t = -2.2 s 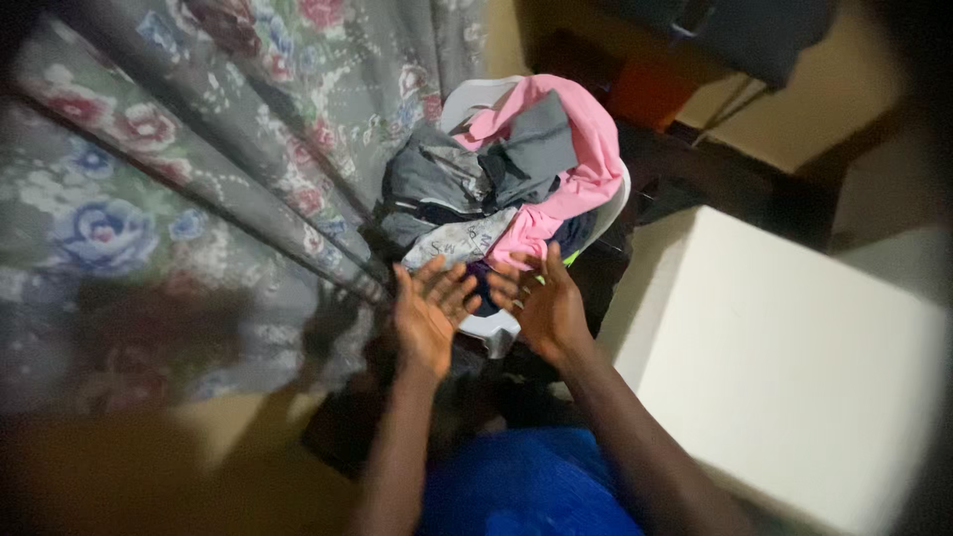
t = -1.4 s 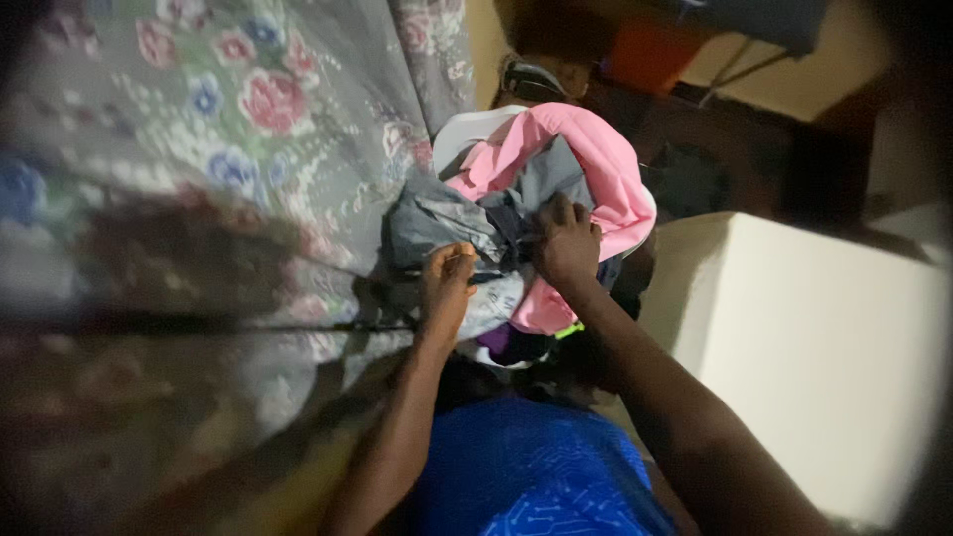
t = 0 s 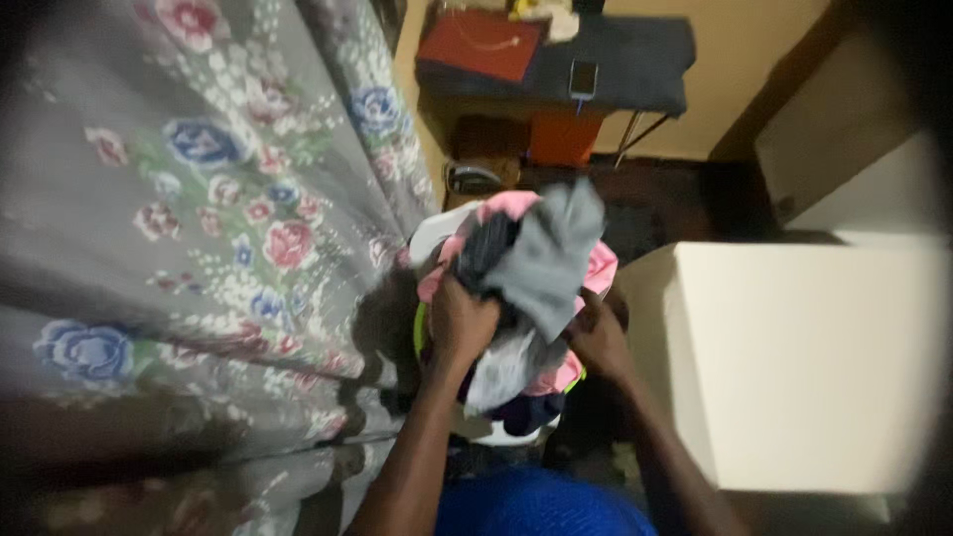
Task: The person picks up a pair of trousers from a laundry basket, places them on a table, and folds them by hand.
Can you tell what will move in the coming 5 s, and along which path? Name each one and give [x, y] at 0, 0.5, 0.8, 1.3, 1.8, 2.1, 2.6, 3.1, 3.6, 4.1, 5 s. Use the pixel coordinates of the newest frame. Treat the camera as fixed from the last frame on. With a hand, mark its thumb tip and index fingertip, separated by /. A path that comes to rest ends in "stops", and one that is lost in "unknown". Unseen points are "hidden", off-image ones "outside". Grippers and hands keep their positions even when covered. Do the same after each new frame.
grey inside-out trousers: [521, 283] [519, 287] [516, 288] [479, 273] [468, 270] [462, 272] [463, 266] [482, 271] [445, 252] [481, 252] [537, 223]
left hand: [490, 289]/[471, 246] [505, 316]/[488, 279] [482, 291]/[473, 286] [350, 219]/[350, 207] [462, 207]/[472, 196] [446, 205]/[405, 198] [478, 345]/[441, 331] [377, 294]/[368, 289] [365, 220]/[355, 212] [420, 283]/[397, 253] [425, 182]/[398, 158]
right hand: [557, 324]/[570, 288] [542, 314]/[564, 287] [578, 297]/[587, 281] [675, 318]/[686, 309] [446, 297]/[467, 265] [497, 236]/[506, 256] [494, 235]/[484, 229] [565, 258]/[579, 254] [484, 230]/[501, 210] [535, 212]/[547, 188] [714, 217]/[708, 209]

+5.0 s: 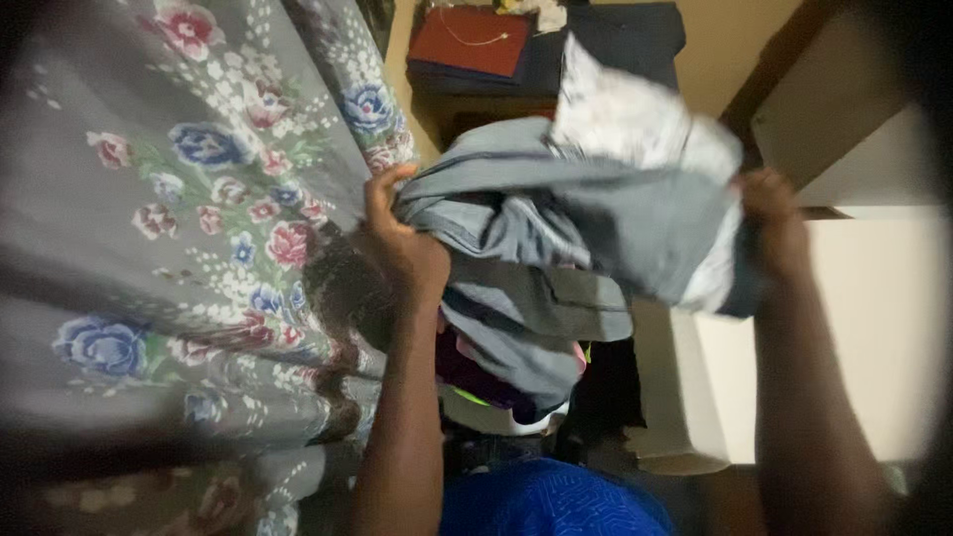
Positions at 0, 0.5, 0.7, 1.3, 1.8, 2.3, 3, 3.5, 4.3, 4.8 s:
grey inside-out trousers: [558, 231] [563, 262] [560, 257] [572, 262] [562, 248] [517, 315] [526, 320] [581, 300] [569, 358] [663, 394]
left hand: [443, 201]/[416, 179] [548, 240]/[553, 204] [543, 236]/[545, 205] [471, 334]/[464, 327] [455, 328]/[491, 316] [458, 291]/[491, 283] [484, 296]/[514, 286] [507, 322]/[526, 301] [533, 383]/[550, 369] [584, 413]/[608, 408]
right hand: [734, 210]/[727, 203] [527, 341]/[567, 264] [528, 301]/[550, 260] [608, 270]/[639, 222] [606, 245]/[596, 224] [565, 329]/[569, 291] [549, 366]/[563, 286] [593, 318]/[595, 299] [587, 449]/[603, 393] [686, 496]/[729, 450]

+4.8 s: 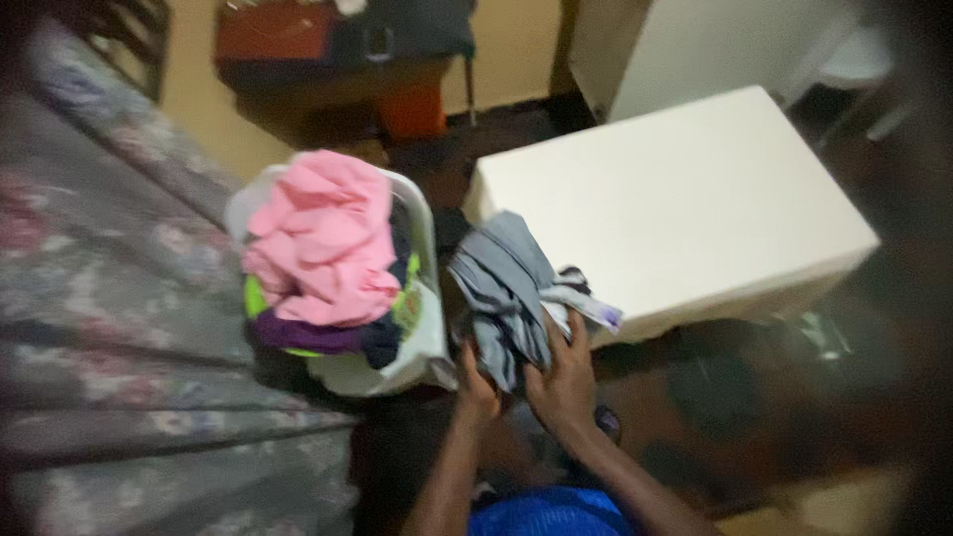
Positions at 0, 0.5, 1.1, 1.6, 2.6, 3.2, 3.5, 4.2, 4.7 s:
grey inside-out trousers: [509, 295] [668, 270] [700, 204] [664, 204] [732, 211] [738, 210] [698, 216] [722, 211] [702, 201]
left hand: [464, 345]/[490, 333] [607, 292]/[625, 284] [615, 226]/[599, 231] [641, 259]/[617, 260] [631, 255]/[618, 230] [572, 185]/[545, 159] [585, 238]/[558, 224] [561, 265]/[525, 248] [674, 206]/[654, 223]
right hand: [534, 367]/[548, 311] [699, 326]/[719, 277] [769, 239]/[784, 207] [706, 231]/[720, 223] [777, 288]/[791, 225] [904, 172]/[927, 161] [816, 233]/[854, 249] outside [699, 259]/[671, 243]

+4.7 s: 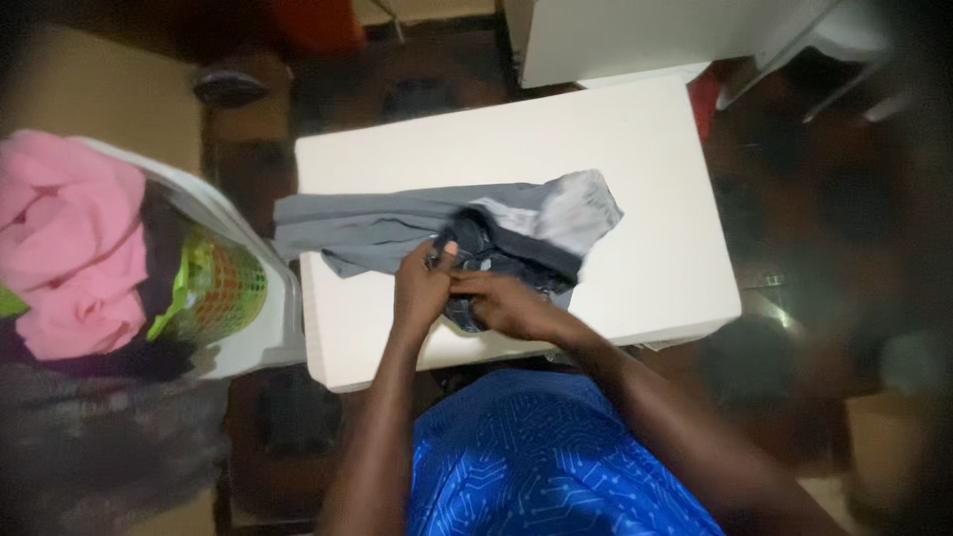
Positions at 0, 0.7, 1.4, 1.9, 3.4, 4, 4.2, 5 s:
grey inside-out trousers: [491, 238] [480, 250] [502, 253] [484, 261] [465, 246] [468, 249] [471, 250] [487, 260]
left hand: [455, 244]/[447, 256] [376, 269]/[374, 240] [409, 248]/[397, 202] [397, 254]/[377, 241] [490, 278]/[493, 268] [481, 306]/[478, 289] [486, 309]/[483, 299] [511, 350]/[501, 337]
right hand: [476, 308]/[448, 288] [620, 189]/[605, 158] [671, 263]/[685, 228] [616, 241]/[614, 236] [504, 290]/[508, 278] [503, 298]/[512, 299] [508, 303]/[513, 300] [517, 237]/[525, 205]

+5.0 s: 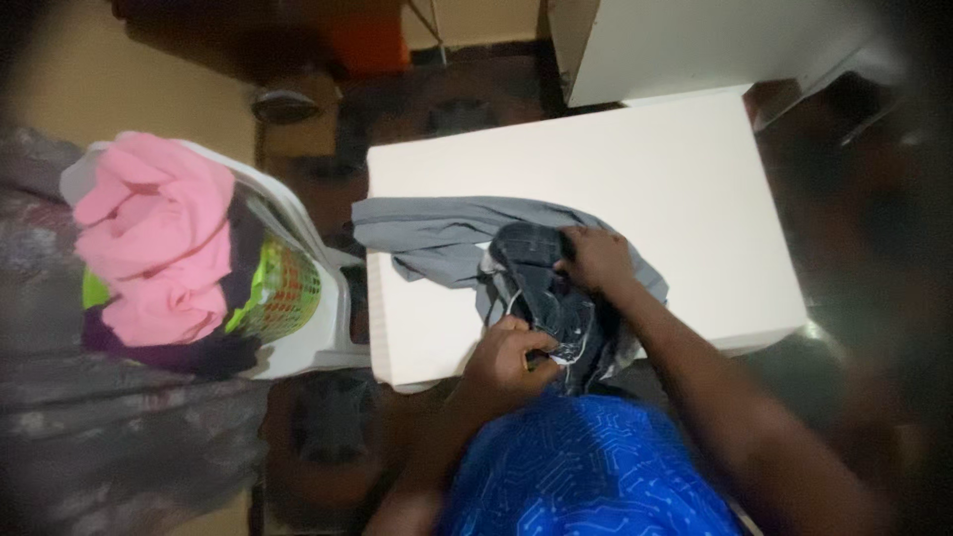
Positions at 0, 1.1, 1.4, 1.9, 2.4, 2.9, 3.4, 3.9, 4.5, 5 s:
grey inside-out trousers: [529, 275] [635, 140] [571, 242] [507, 254] [465, 270] [564, 297] [588, 282] [528, 255] [539, 213] [506, 270]
left hand: [558, 366]/[546, 353] outside [505, 210]/[489, 184] [479, 333]/[475, 313] [519, 349]/[504, 325] [419, 257]/[416, 286] [419, 76]/[409, 88] [535, 294]/[531, 253] [460, 197]/[426, 189] [429, 381]/[422, 382]
right hand: [557, 252]/[564, 221] [862, 104]/[897, 52] [739, 252]/[754, 230] [572, 344]/[569, 300] [525, 289]/[521, 254] [737, 321]/[732, 312] [748, 329]/[753, 317] [586, 294]/[591, 239] [667, 169]/[668, 134] [606, 346]/[594, 330]

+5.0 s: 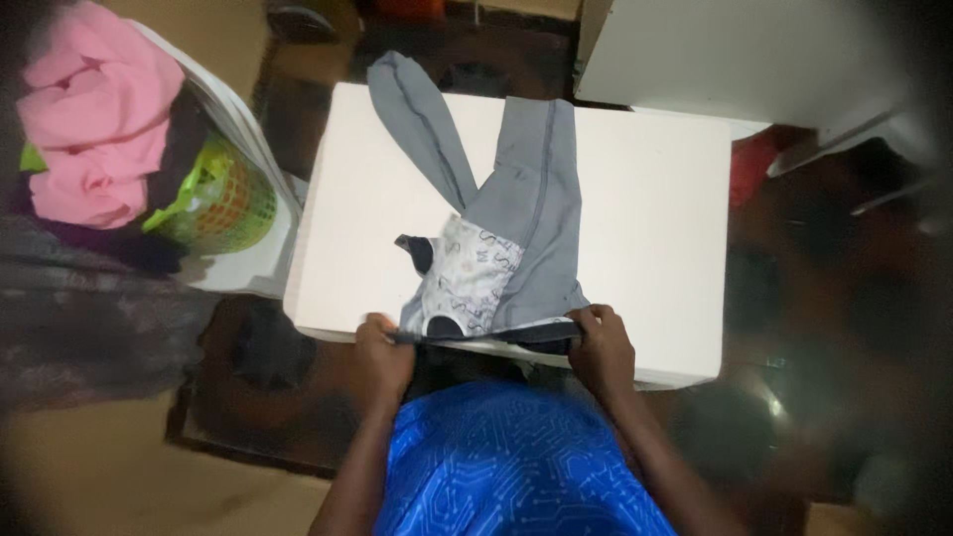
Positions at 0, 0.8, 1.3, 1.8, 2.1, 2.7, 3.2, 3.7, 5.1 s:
grey inside-out trousers: [499, 238] [508, 209] [512, 198] [505, 207] [507, 206] [514, 205] [517, 213] [515, 214] [509, 236]
left hand: [397, 331]/[390, 331] [491, 188]/[534, 190] [494, 217]/[538, 218] [473, 207]/[531, 203] [462, 207]/[530, 208] [474, 223]/[519, 220] [484, 223]/[533, 220] [488, 227]/[536, 221] [471, 224]/[536, 225]
right hand: [579, 336]/[571, 318] [529, 369]/[526, 344] [492, 286]/[508, 251] [484, 309]/[474, 290] [487, 309]/[479, 291] [489, 307]/[487, 287] [491, 312]/[491, 296] [492, 310]/[494, 300] [534, 229]/[557, 211]

